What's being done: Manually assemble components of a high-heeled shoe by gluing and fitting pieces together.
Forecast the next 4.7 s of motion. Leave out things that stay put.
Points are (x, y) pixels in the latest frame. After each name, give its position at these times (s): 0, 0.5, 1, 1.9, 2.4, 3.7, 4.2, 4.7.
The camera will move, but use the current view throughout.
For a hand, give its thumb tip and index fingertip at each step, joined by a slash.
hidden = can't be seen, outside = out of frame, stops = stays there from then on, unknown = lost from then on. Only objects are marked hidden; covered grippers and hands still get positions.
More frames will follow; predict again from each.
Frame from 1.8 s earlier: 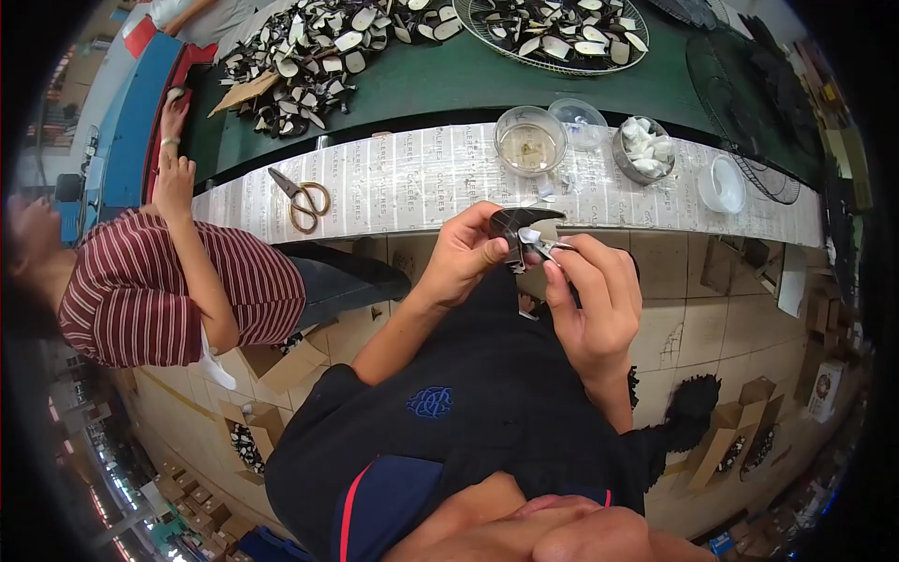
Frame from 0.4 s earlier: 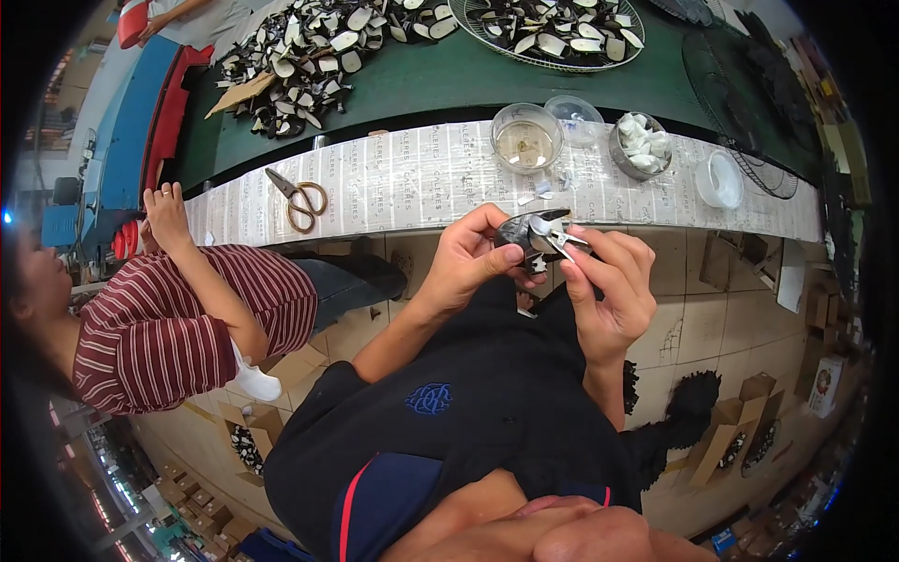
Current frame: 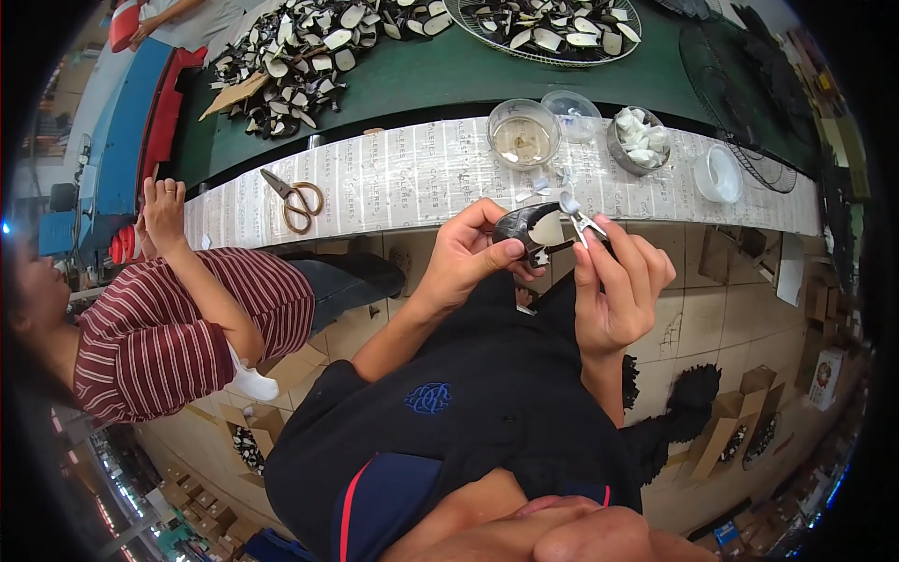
metal clip with cotton swab: (580, 221) (626, 229) (571, 248) (576, 248) (587, 248) (605, 247) (626, 236) (667, 273)
black and cream shoe heel piece: (531, 232) (527, 232) (530, 225) (531, 231) (535, 228) (541, 235) (545, 232) (604, 102)
left hand: (517, 244)/(514, 233) (497, 234)/(509, 236) (512, 226)/(512, 235) (519, 230)/(515, 239) (518, 226)/(525, 230) (520, 230)/(516, 241) (523, 227)/(521, 236) (600, 109)/(583, 108)
right hand: (577, 249)/(591, 235) (652, 252)/(648, 249) (576, 273)/(597, 273) (579, 270)/(598, 272) (588, 270)/(605, 272) (606, 267)/(622, 266) (621, 257)/(635, 256) (678, 288)/(678, 285)

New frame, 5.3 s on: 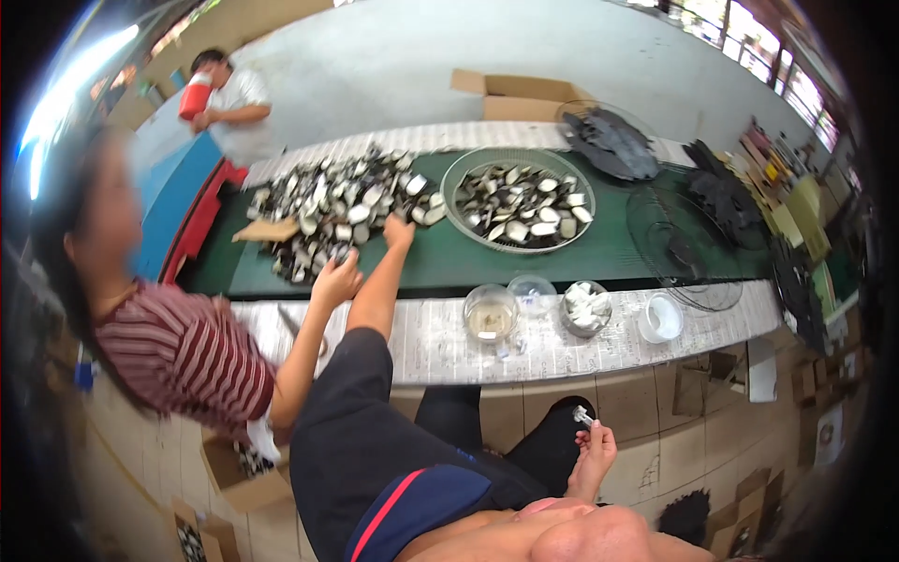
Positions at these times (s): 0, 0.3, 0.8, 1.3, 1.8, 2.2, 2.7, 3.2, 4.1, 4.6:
metal clip with cotton swab: (584, 417) (578, 419) (568, 405) (573, 403) (564, 391) (551, 375) (537, 397) (519, 422) (574, 433) (525, 418)
black and cream shoe heel piece: hidden hidden (403, 224) (392, 258) (415, 360) (461, 399) (421, 408) (435, 425) (524, 402) (506, 412)
left hand: (414, 224)/(396, 216) (404, 218)/(399, 223) (406, 220)/(402, 212) (390, 251)/(388, 246) (401, 353)/(411, 354) (449, 391)/(462, 385) (416, 417)/(416, 396) (431, 433)/(434, 415) (507, 409)/(518, 389) (495, 423)/(507, 399)
right hand: (600, 423)/(593, 429) (594, 426)/(587, 432) (583, 412)/(574, 415) (585, 411)/(577, 412) (575, 402)/(566, 398) (569, 382)/(558, 381) (575, 369)/(560, 365) (529, 424)/(521, 418) (588, 441)/(587, 436) (533, 431)/(538, 418)

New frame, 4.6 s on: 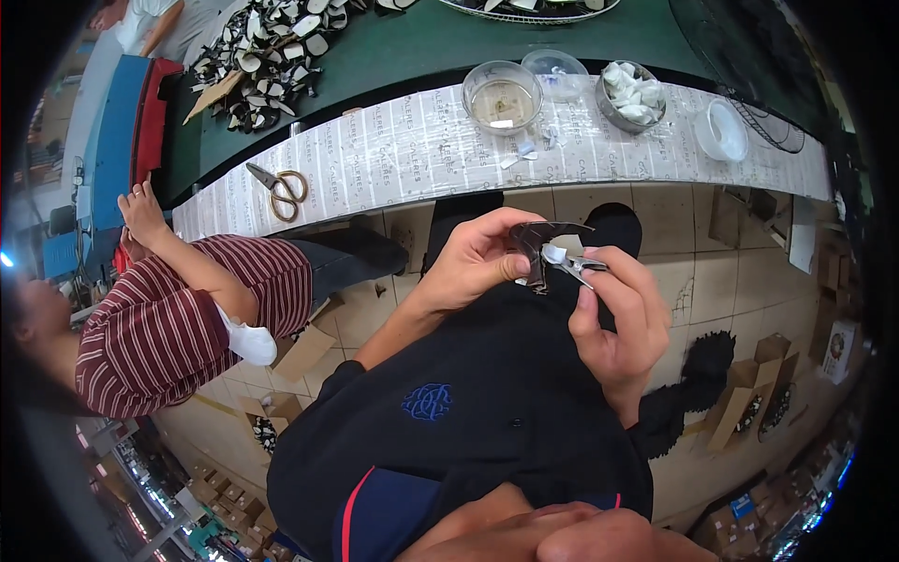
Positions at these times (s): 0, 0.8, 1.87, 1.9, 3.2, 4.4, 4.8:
metal clip with cotton swab: (573, 264) (590, 294) (555, 298) (547, 296) (548, 273) (638, 266) (620, 256)
black and cream shoe heel piece: (542, 246) (548, 241) (516, 258) (518, 258) (524, 244) (463, 291) (478, 299)
left hand: (528, 265)/(542, 223) (526, 253)/(542, 216) (487, 273)/(506, 233) (489, 273)/(506, 233) (506, 261)/(519, 220) (441, 278)/(462, 262) (459, 294)/(479, 268)
right hand: (586, 284)/(595, 268) (609, 306)/(617, 292) (575, 330)/(586, 313) (562, 321)/(570, 307) (566, 292)/(573, 276) (654, 279)/(654, 265) (639, 278)/(644, 272)

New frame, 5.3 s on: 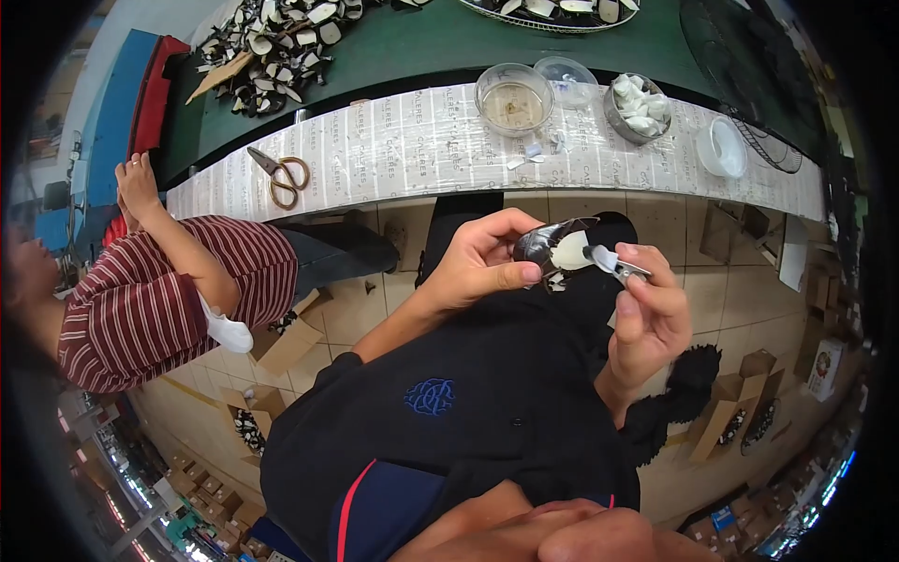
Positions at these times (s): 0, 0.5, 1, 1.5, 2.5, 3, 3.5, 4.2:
metal clip with cotton swab: (617, 266) (577, 258) (589, 243) (600, 244) (594, 253) (595, 250) (610, 246) (596, 246)
black and cream shoe heel piece: (556, 247) (549, 246) (550, 248) (553, 248) (557, 230) (549, 227) stops
left hand: (537, 275)/(547, 237) (537, 271)/(547, 236) (536, 269)/(544, 237) (535, 271)/(542, 238) (544, 235)/(549, 227) stops
right hand: (620, 293)/(640, 279) (581, 282)/(597, 280) (589, 266)/(604, 265) (599, 272)/(614, 268) (595, 275)/(611, 270) (600, 274)/(614, 270) (614, 266)/(627, 261) (599, 266)/(613, 261)

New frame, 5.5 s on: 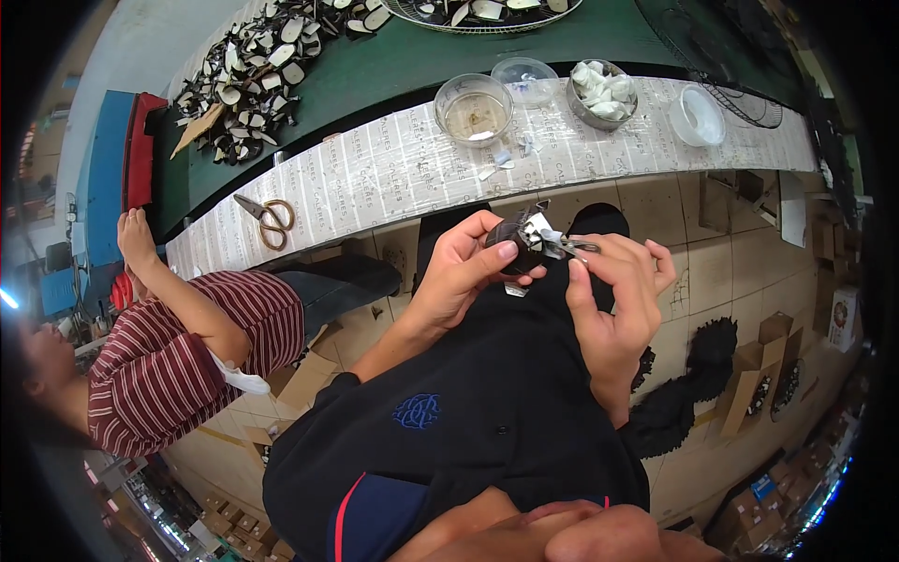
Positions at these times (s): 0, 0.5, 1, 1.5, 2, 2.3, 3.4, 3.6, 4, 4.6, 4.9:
metal clip with cotton swab: (563, 246) (564, 244) (565, 241) (659, 228) (663, 248) (658, 266) (638, 236) (636, 226) (616, 228) (612, 215) (638, 229)
black and cream shoe heel piece: (521, 239) (523, 238) (523, 236) (526, 180) hidden hidden hidden hidden hidden hidden hidden
black and cream shoe heel piece: hidden hidden hidden hidden hidden hidden hidden (318, 94) (386, 189) (440, 206) (557, 254)
left hand: (510, 242)/(516, 239) (514, 240)/(517, 236) (513, 239)/(516, 235) (520, 182)/(521, 176) (325, 49)/(311, 49) (308, 67)/(285, 60) (287, 44)/(295, 45) (296, 91)/(309, 89) (368, 165)/(382, 165) (426, 194)/(445, 187) (546, 265)/(564, 236)

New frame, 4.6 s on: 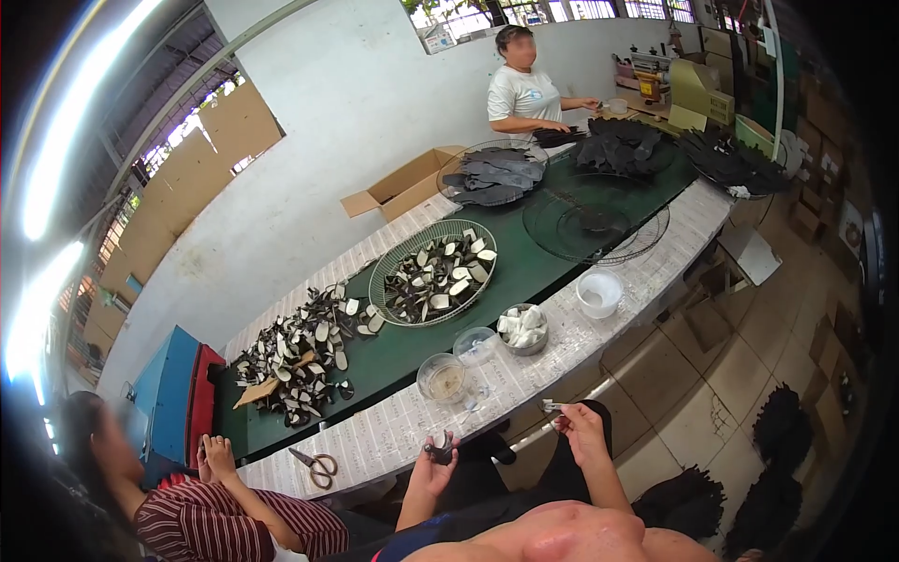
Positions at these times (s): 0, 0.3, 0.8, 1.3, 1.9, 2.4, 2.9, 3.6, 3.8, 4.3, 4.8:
metal clip with cotton swab: (553, 406) (572, 404) (566, 413) (498, 413) (500, 411) (472, 420) (473, 428) (573, 409) (582, 409) (554, 411) (453, 443)
black and cream shoe heel piece: (440, 448) (510, 447) (523, 411) (485, 411) (470, 410) (467, 422) (467, 423) (429, 412) (428, 426) (432, 441) (453, 435)
left hand: (428, 441)/(441, 435) (499, 454)/(515, 435) (514, 425)/(530, 407) (475, 424)/(488, 416) (465, 423)/(470, 414) (463, 434)/(468, 424) (461, 435)/(465, 424) (420, 423)/(429, 403) (413, 432)/(425, 415) (418, 449)/(430, 428) (442, 445)/(450, 426)
right hand: (568, 408)/(566, 411) (592, 403)/(588, 405) (587, 412)/(585, 409) (518, 416)/(519, 411) (516, 410)/(518, 406) (485, 428)/(484, 418) (488, 433)/(489, 426) (587, 407)/(580, 405) (594, 405)/(588, 403) (573, 406)/(570, 405) (464, 452)/(464, 439)

